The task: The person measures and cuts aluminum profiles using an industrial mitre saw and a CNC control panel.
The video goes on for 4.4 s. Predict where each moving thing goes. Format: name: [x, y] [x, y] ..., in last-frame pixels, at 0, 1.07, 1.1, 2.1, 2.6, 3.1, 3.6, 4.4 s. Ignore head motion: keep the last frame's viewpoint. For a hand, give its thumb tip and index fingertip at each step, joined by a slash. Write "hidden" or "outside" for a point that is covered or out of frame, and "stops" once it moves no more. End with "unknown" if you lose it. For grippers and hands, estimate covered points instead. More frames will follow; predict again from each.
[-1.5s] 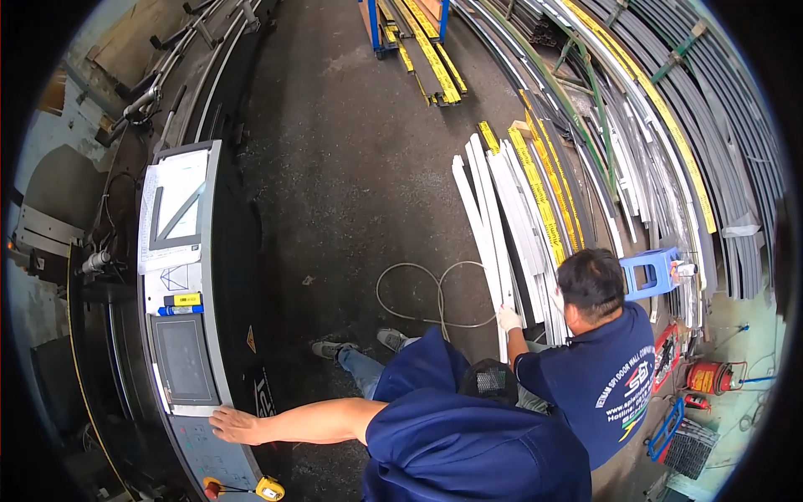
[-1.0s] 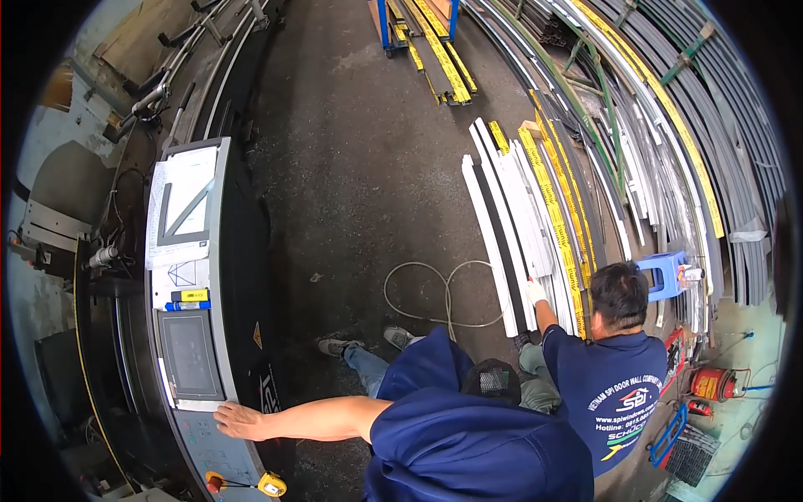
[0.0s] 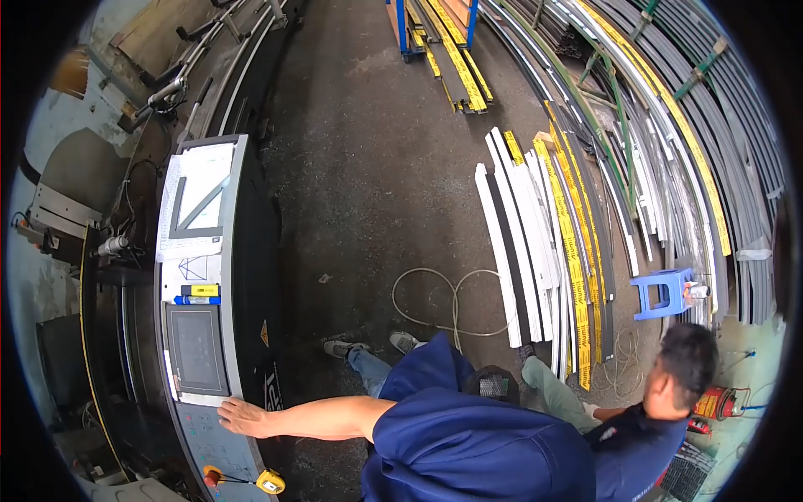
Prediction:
left hand: [263, 439]/[265, 443] [260, 448]/[263, 451] [260, 449]/[263, 452] outside outside outside outside outside
right hand: [234, 424]/[227, 418] [238, 425]/[224, 418] [238, 425]/[224, 418] [253, 427]/[219, 421] [254, 432]/[218, 426] [260, 434]/[224, 432] [261, 430]/[230, 432] [273, 464]/[240, 471]

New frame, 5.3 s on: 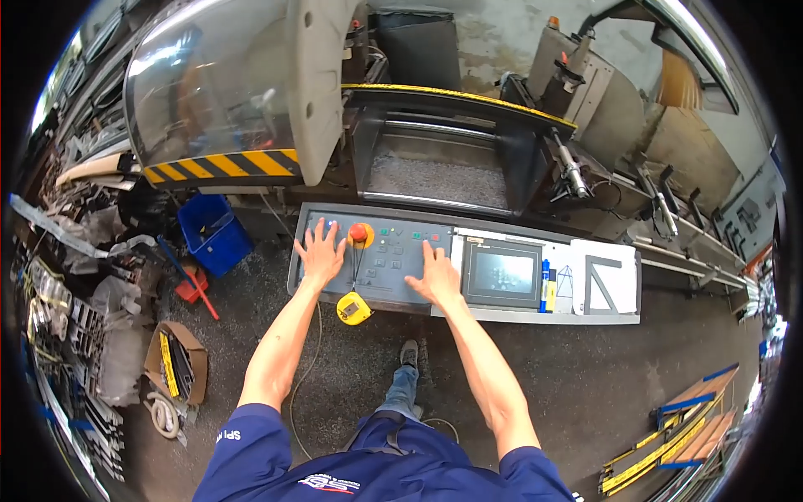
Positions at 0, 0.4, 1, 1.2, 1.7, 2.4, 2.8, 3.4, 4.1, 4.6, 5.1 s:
left hand: [344, 244]/[334, 224] [340, 250]/[336, 228] [335, 240]/[328, 226] [353, 215]/[348, 198] [324, 228]/[297, 218] [326, 262]/[281, 268] [368, 172]/[361, 162] [441, 100]/[433, 84] [453, 102]/[444, 87] [440, 138]/[443, 115] [303, 257]/[304, 255]
right hand: [407, 281]/[423, 241] [405, 271]/[420, 234] [401, 272]/[421, 234] [410, 292]/[428, 263] [425, 318]/[441, 274] [420, 318]/[435, 274] [425, 319]/[435, 272] [434, 298]/[438, 269] [438, 300]/[438, 268] [437, 302]/[440, 269] [422, 316]/[438, 275]

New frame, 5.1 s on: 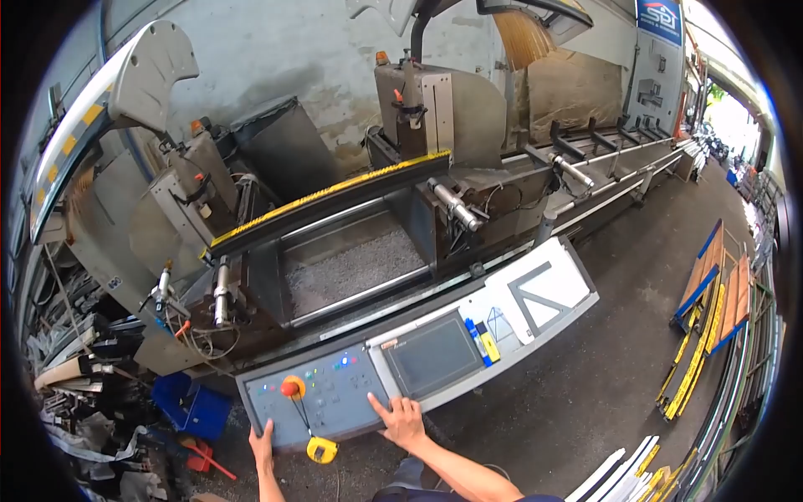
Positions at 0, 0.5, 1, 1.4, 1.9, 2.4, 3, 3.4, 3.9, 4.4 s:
left hand: [261, 421]/[262, 417] [271, 426]/[267, 424] [270, 430]/[270, 433] [266, 432]/[262, 440] [271, 426]/[269, 433] [272, 426]/[269, 430] [272, 426]/[261, 435] [272, 426]/[257, 441] stops

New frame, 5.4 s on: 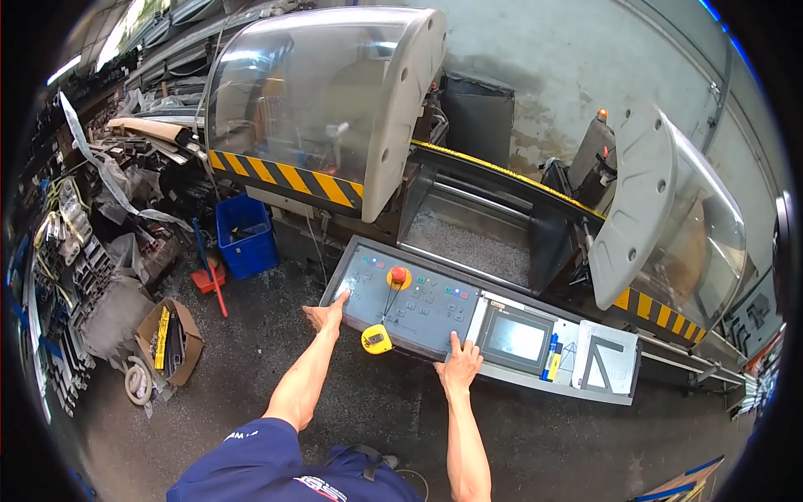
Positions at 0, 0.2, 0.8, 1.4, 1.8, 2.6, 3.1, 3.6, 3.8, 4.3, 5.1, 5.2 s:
left hand: [347, 294]/[305, 307] [347, 294]/[302, 306] [350, 291]/[310, 317] [349, 291]/[315, 319] [349, 289]/[314, 317] [346, 291]/[317, 315] [346, 291]/[317, 314] [346, 291]/[317, 314] [346, 291]/[316, 315] [347, 291]/[318, 315] stops
right hand: [440, 364]/[455, 334] [440, 364]/[456, 334] [439, 365]/[455, 334] [440, 363]/[456, 334] [440, 364]/[455, 334] [439, 364]/[455, 333] [439, 364]/[454, 333] [436, 365]/[451, 349] [435, 366]/[451, 350] [428, 364]/[446, 349] [406, 386]/[412, 366] [407, 443]/[418, 429]

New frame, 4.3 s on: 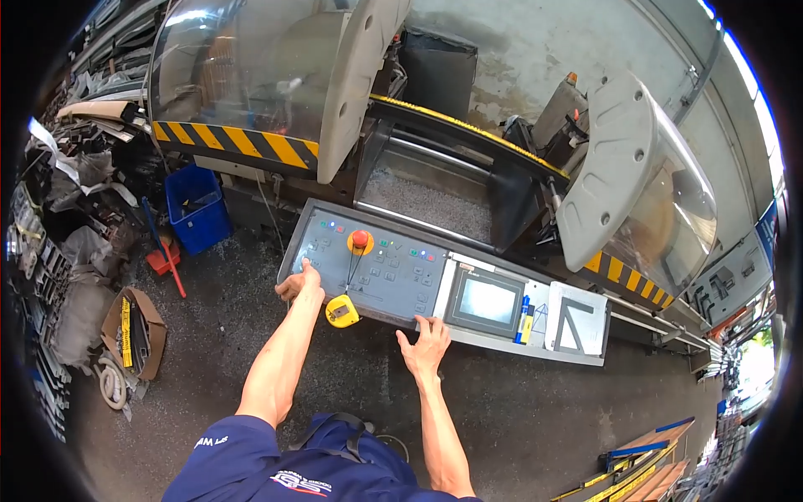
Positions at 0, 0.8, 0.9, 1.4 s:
left hand: [305, 261]/[278, 289] [299, 254]/[281, 287] [302, 255]/[283, 286] [351, 282]/[335, 265]
right hand: [400, 334]/[416, 317] [378, 359]/[383, 338] [385, 416]/[394, 399] outside

